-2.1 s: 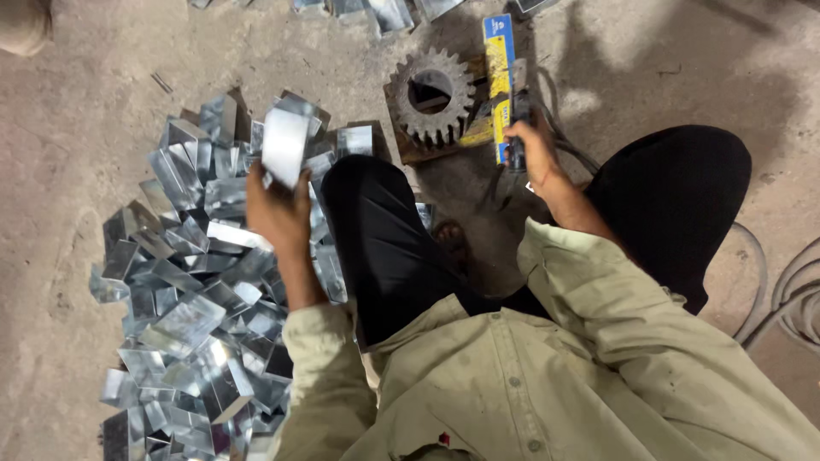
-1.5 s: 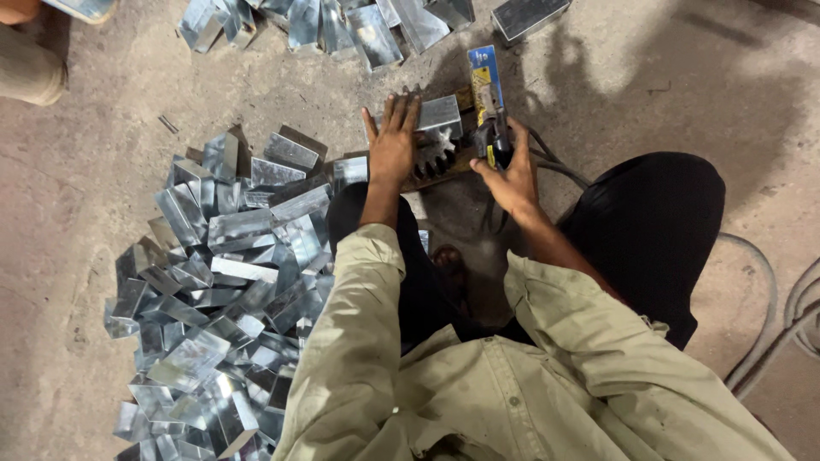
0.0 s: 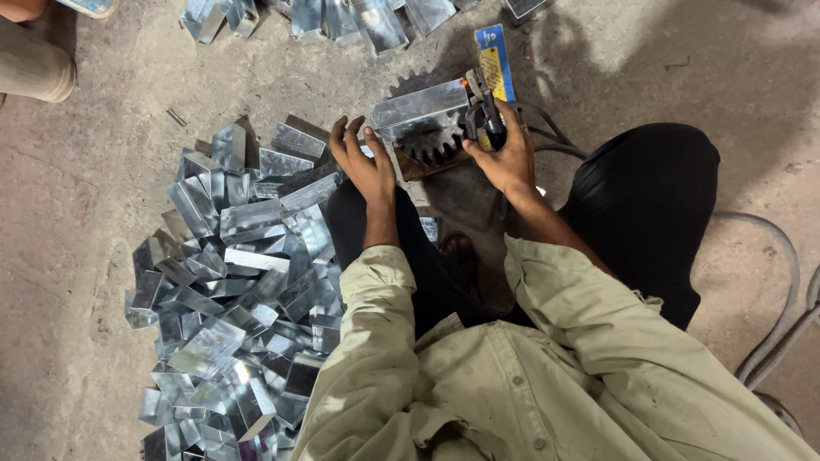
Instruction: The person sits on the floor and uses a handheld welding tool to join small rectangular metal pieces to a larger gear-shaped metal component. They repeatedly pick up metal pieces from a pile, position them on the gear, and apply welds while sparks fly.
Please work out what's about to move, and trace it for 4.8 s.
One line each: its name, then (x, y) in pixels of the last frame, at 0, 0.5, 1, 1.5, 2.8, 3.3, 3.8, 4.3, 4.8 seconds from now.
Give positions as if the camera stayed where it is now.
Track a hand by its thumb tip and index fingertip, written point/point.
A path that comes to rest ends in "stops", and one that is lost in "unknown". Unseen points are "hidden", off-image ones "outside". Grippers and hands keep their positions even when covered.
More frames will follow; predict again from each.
welding electrode holder: (488, 113) (492, 118) (493, 105) (565, 97) (663, 82) (616, 86) (608, 85) (577, 151) (583, 141)
welding rod: hidden hidden hidden hidden (481, 204) (461, 171) (498, 65) (477, 154) (451, 156)
left hand: (367, 129)/(362, 118) (368, 130)/(364, 119) (368, 130)/(356, 119) (501, 186)/(504, 174) (508, 280)/(522, 272) (453, 217)/(455, 204) (491, 133)/(498, 107) (453, 171)/(450, 159) (438, 168)/(432, 159)
right hand: (466, 144)/(496, 100) (469, 147)/(493, 109) (476, 135)/(504, 103) (548, 119)/(571, 99) (618, 104)/(642, 85) (596, 113)/(630, 92) (593, 124)/(628, 96) (572, 186)/(552, 155) (577, 182)/(553, 153)

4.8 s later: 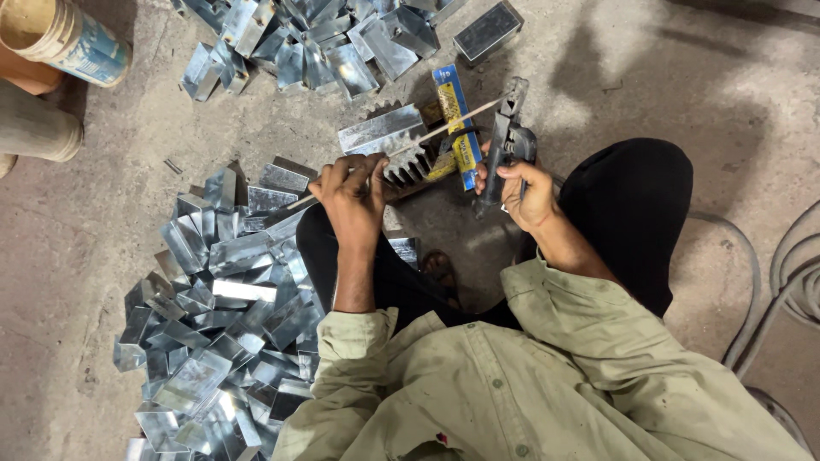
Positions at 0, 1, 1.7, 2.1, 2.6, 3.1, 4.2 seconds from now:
welding electrode holder: (507, 134) (512, 133) (544, 127) (475, 158) (470, 159) (470, 159) (559, 133)
welding rod: (395, 152) (397, 128) (492, 71) (442, 130) (438, 134) (436, 133) (485, 82)
left hand: (385, 163)/(379, 156) (370, 142)/(369, 124) (409, 180)/(399, 166) (463, 261)/(464, 244) stops
right hand: (507, 169)/(486, 149) (500, 170)/(498, 143) (512, 153)/(560, 111) (469, 190)/(488, 134) (467, 192)/(485, 137) (467, 192)/(484, 134) (524, 172)/(562, 121)

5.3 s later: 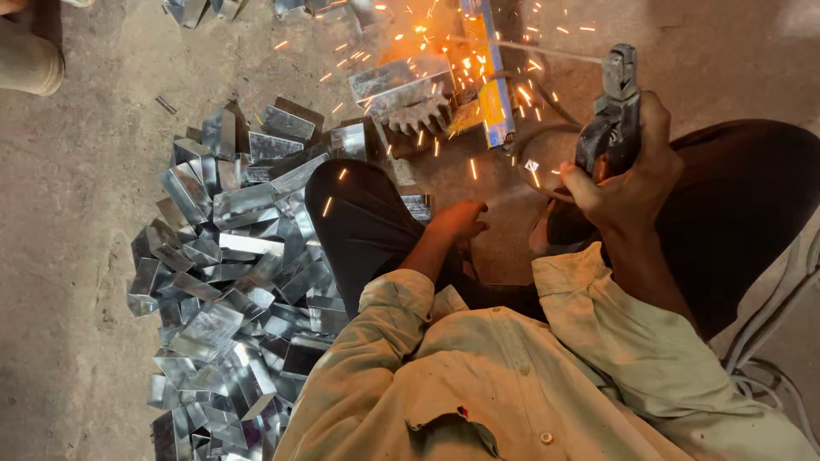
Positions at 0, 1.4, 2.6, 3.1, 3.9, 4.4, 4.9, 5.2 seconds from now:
welding electrode holder: (614, 115) (653, 105) (581, 152) (566, 144) (565, 144) (564, 138) (594, 133) (598, 137)
rectangular sheet metal box: (400, 85) (400, 85) (398, 45) stops
welding rod: (528, 49) (563, 26) (511, 61) (500, 66) (496, 62) (497, 62) (522, 36) (530, 42)
left hand: (486, 227)/(484, 209) (449, 154)/(459, 135) (398, 46)/(401, 53) (392, 85)/(398, 88) (383, 106)/(385, 102) (382, 101)/(389, 107) (376, 83)/(389, 82) (387, 46)/(382, 52)
right hand: (573, 159)/(628, 104) (593, 151)/(668, 98) (543, 176)/(600, 122) (527, 177)/(571, 133) (532, 170)/(576, 122) (528, 169)/(568, 127) (547, 159)/(606, 114) (553, 162)/(614, 114)

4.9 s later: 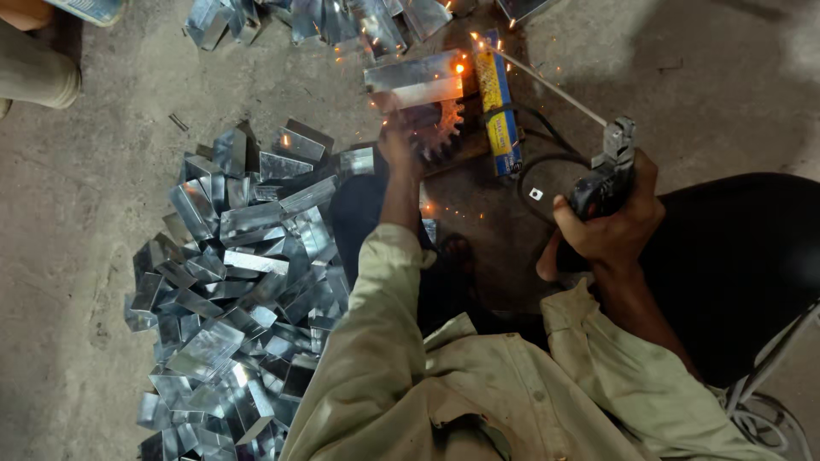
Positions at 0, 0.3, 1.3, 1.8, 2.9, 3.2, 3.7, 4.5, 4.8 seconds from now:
welding electrode holder: (607, 173) (612, 177) (599, 181) (585, 178) (583, 172) (594, 173) (608, 172) (584, 179) (581, 181)
welding rod: (541, 81) (548, 86) (532, 95) (523, 96) (524, 99) (543, 97) (547, 80) (527, 99) (526, 102)
left hand: (391, 112)/(403, 111) (402, 78)/(396, 83) (420, 84)/(429, 62) (413, 130)/(407, 115) (394, 128)/(392, 118) (385, 126)/(371, 114) (440, 100)/(401, 41) (407, 79)/(399, 75) (407, 92)/(405, 96)
right hand: (561, 195)/(620, 156) (567, 198)/(627, 157) (563, 204)/(617, 156) (548, 200)/(597, 155) (544, 199)/(587, 157) (550, 195)/(600, 152) (562, 189)/(622, 153) (550, 203)/(602, 158) (546, 204)/(593, 160)

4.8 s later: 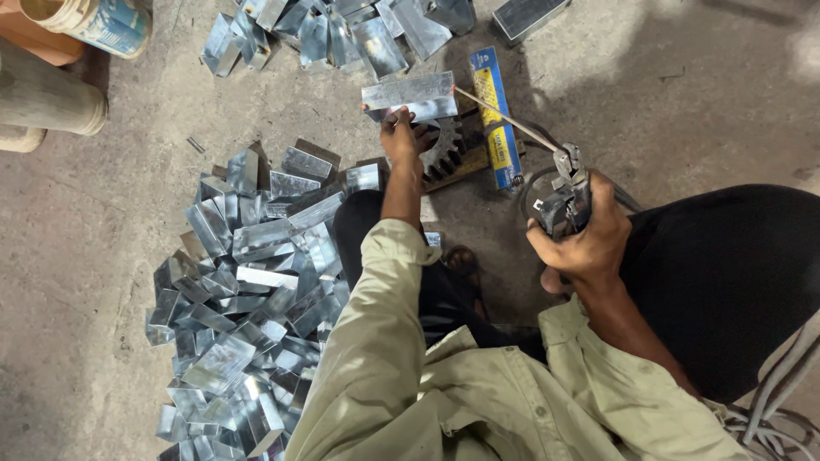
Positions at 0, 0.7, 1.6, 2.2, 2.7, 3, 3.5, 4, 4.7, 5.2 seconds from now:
welding electrode holder: (566, 195) (569, 189) (571, 185) (618, 178) (621, 178) (593, 182) (599, 188) (571, 174) (568, 184) (573, 186)
rectangular sheet metal box: hidden hidden hidden hidden hidden hidden (297, 292) (329, 308) (296, 202) (415, 100)
welding rod: (509, 119) (509, 117) (516, 119) (558, 95) (557, 99) (535, 114) (543, 102) (517, 119) (499, 113) (514, 108)
left hand: (405, 108)/(403, 112) (393, 152)/(393, 150) (393, 152)/(394, 151) (396, 79)/(397, 79) (335, 45)/(310, 9) (322, 272)/(295, 265) (341, 307)/(321, 298) (367, 312)/(343, 305) (290, 244)/(287, 228) (398, 93)/(397, 91)
right hand: (534, 218)/(576, 174) (538, 212)/(581, 171) (533, 212)/(577, 168) (567, 195)/(628, 160) (569, 195)/(625, 162) (555, 203)/(606, 165) (572, 200)/(600, 173) (538, 204)/(565, 169) (528, 206)/(572, 172) (534, 207)/(580, 172)

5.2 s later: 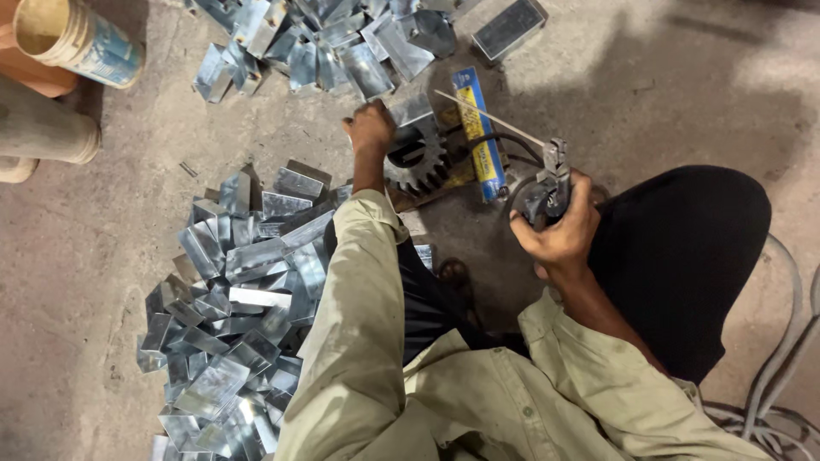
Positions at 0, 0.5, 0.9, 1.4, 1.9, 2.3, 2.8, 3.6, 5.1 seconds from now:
welding electrode holder: (551, 188) (534, 185) (530, 179) (531, 177) (541, 173) (540, 173) (538, 172) (559, 166) (541, 189)
welding rod: (491, 118) (478, 120) (476, 121) (481, 119) (493, 113) (483, 114) (485, 116) (500, 99) (480, 125)
left hand: (384, 112)/(383, 110) (388, 182)/(381, 167) (394, 189)/(391, 174) (390, 190)/(389, 176) (390, 188)/(389, 175) (392, 188)/(388, 176) (389, 188)/(390, 176) (413, 136)/(388, 101) (408, 195)/(410, 193)
right hand: (516, 210)/(557, 175) (505, 208)/(543, 167) (501, 202)/(529, 172) (503, 204)/(539, 163) (507, 201)/(543, 165) (507, 200)/(548, 160) (508, 200)/(541, 162) (517, 191)/(562, 155) (511, 212)/(551, 170)

